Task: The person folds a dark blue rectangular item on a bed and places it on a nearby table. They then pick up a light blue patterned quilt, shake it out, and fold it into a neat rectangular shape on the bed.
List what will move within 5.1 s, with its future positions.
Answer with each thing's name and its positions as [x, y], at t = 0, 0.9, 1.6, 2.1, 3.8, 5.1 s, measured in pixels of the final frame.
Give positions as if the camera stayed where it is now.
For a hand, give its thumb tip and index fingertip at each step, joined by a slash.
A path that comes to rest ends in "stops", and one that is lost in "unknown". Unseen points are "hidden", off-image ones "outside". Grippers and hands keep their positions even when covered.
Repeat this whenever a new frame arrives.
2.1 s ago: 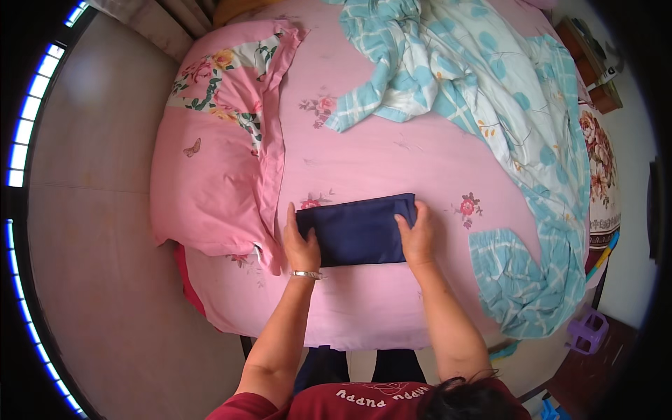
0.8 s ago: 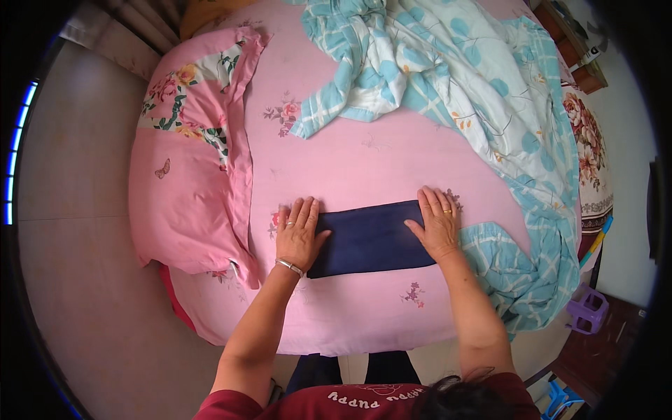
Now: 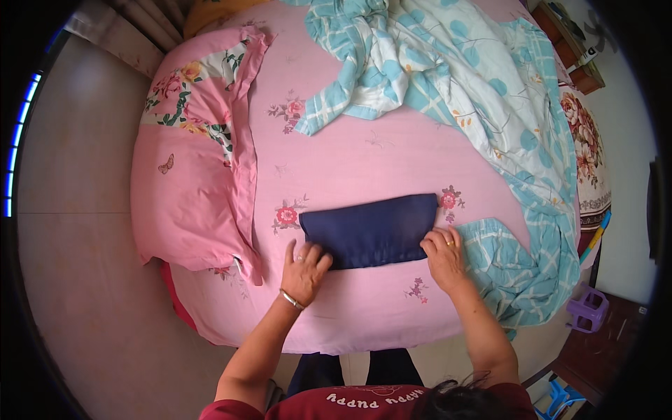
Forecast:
dark blue folded cloth: [370, 232] [367, 231] [362, 235] [367, 227] outside outside
left hand: [323, 266]/[326, 259] [353, 238]/[336, 205] [317, 240]/[301, 213] [360, 251]/[359, 223] outside outside
right hand: [431, 251]/[425, 245] [377, 233]/[389, 204] [408, 227]/[422, 202] [363, 249]/[358, 226] [321, 418]/[302, 416] outside

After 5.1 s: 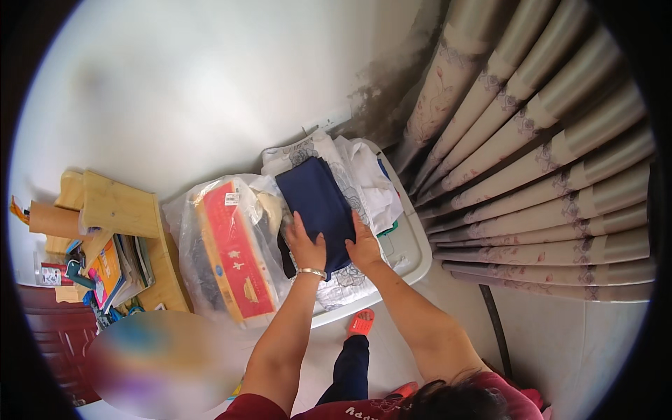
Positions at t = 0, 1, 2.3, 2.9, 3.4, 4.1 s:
left hand: [320, 235]/[296, 210] [426, 413]/[427, 411] outside unknown
right hand: [346, 242]/[353, 211] outside/[419, 419] outside outside unknown

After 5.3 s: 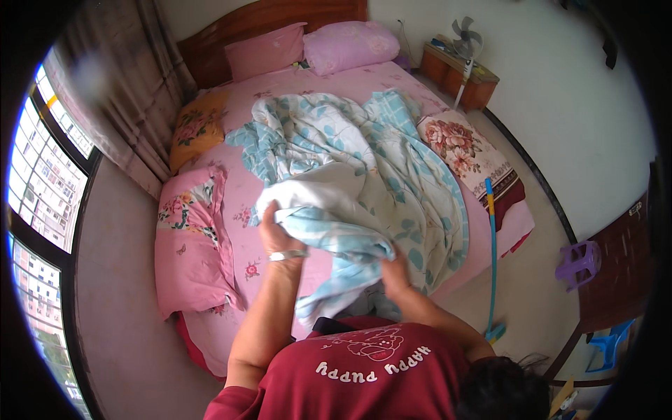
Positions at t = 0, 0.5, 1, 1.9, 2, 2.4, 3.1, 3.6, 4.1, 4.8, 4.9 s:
light blue patterned quilt: [352, 189] [361, 187] [358, 192] [363, 195] [361, 196] [355, 196] [370, 191] [369, 194] [368, 191] [342, 199] [343, 196]
left hand: [277, 200]/[291, 189] [345, 273]/[330, 240] [313, 259]/[319, 247] [326, 244]/[324, 231] [306, 226]/[309, 220] [284, 228]/[276, 215] [358, 263]/[355, 263] [331, 264]/[326, 257] [356, 285]/[372, 269] [382, 312]/[396, 311] [378, 315]/[392, 313]
right hand: [379, 255]/[382, 245] [364, 260]/[364, 246] [409, 249]/[409, 239] [371, 280]/[372, 243] [355, 292]/[367, 247] [404, 247]/[395, 234] [388, 266]/[392, 255] [439, 249]/[437, 246] [436, 253]/[433, 248] [391, 231]/[403, 233] [387, 235]/[396, 241]

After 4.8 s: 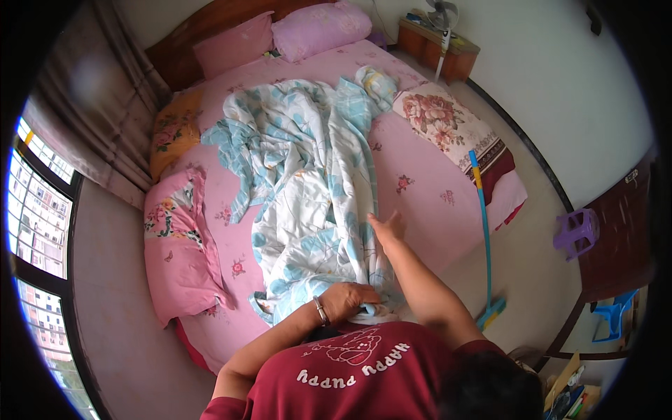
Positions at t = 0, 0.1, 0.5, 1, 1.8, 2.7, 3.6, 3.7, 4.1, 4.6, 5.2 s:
light blue patterned quilt: [310, 189] [316, 184] [299, 184] [312, 189] [287, 191] [288, 203] [278, 202] [280, 200] [283, 203] [282, 202] [277, 201]
left hand: [363, 304]/[377, 302] [359, 307]/[373, 304] [321, 284]/[334, 252] [342, 294]/[359, 288] [318, 269]/[325, 262] [347, 290]/[351, 284] [325, 286]/[323, 275] [325, 284]/[321, 273] [296, 277]/[284, 266] [278, 256]/[280, 248] [301, 264]/[313, 253]
right hand: [371, 215]/[385, 216] [368, 219]/[380, 224] [358, 227]/[355, 224] [375, 224]/[388, 219] [365, 261]/[343, 259] [357, 278]/[343, 281] [337, 266]/[322, 258] [325, 290]/[316, 271] [371, 247]/[364, 239] [395, 235]/[383, 218] [339, 256]/[332, 249]

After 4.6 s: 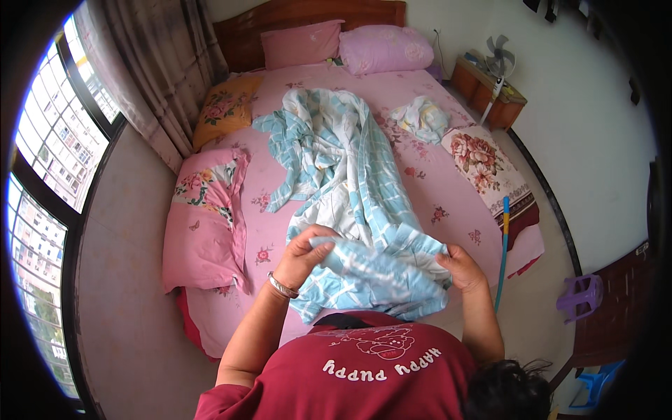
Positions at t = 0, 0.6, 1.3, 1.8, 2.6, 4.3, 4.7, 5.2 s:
light blue patterned quilt: [346, 199] [344, 198] [347, 204] [351, 205] [343, 204] [326, 197] [344, 196] [352, 201]
left hand: [334, 248]/[336, 242] [351, 261]/[369, 252] [304, 216]/[304, 200] [269, 204]/[264, 191] [262, 217]/[266, 208] [226, 208]/[225, 202] [376, 257]/[366, 248] [350, 233]/[336, 232]
right hand: [439, 253]/[427, 237] [388, 261]/[382, 253] [401, 265]/[405, 256] [427, 256]/[432, 241] [396, 240]/[389, 233] [385, 259]/[387, 254] [376, 253]/[375, 248] [392, 264]/[389, 253]

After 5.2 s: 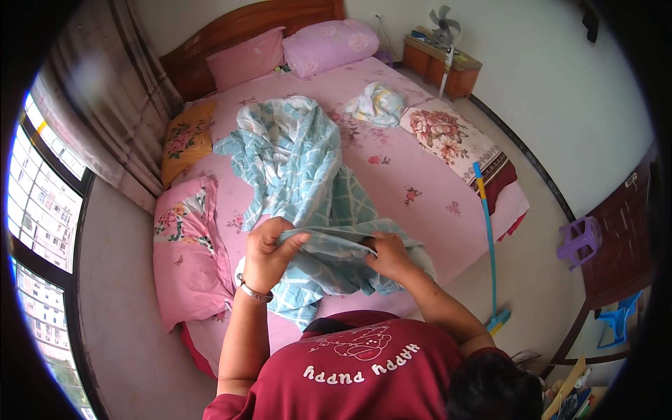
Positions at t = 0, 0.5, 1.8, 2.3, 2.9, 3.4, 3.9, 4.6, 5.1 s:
light blue patterned quilt: [310, 205] [311, 201] [316, 211] [310, 217] [321, 200] [338, 208] [319, 204] [350, 219] [363, 214]
left hand: [308, 237]/[295, 239] [252, 217]/[242, 227] [238, 235]/[225, 242] [240, 240]/[224, 241] [382, 280]/[371, 266] [344, 270]/[342, 258] [396, 279]/[406, 246] [357, 213]/[386, 183] [357, 203]/[365, 193]
right hand: [367, 256]/[363, 246] [380, 262]/[385, 258] [506, 240]/[509, 236] [468, 286]/[469, 286] [362, 282]/[363, 251] [479, 245]/[486, 227] [421, 270]/[422, 257] [533, 323]/[512, 320] [564, 347]/[553, 338]

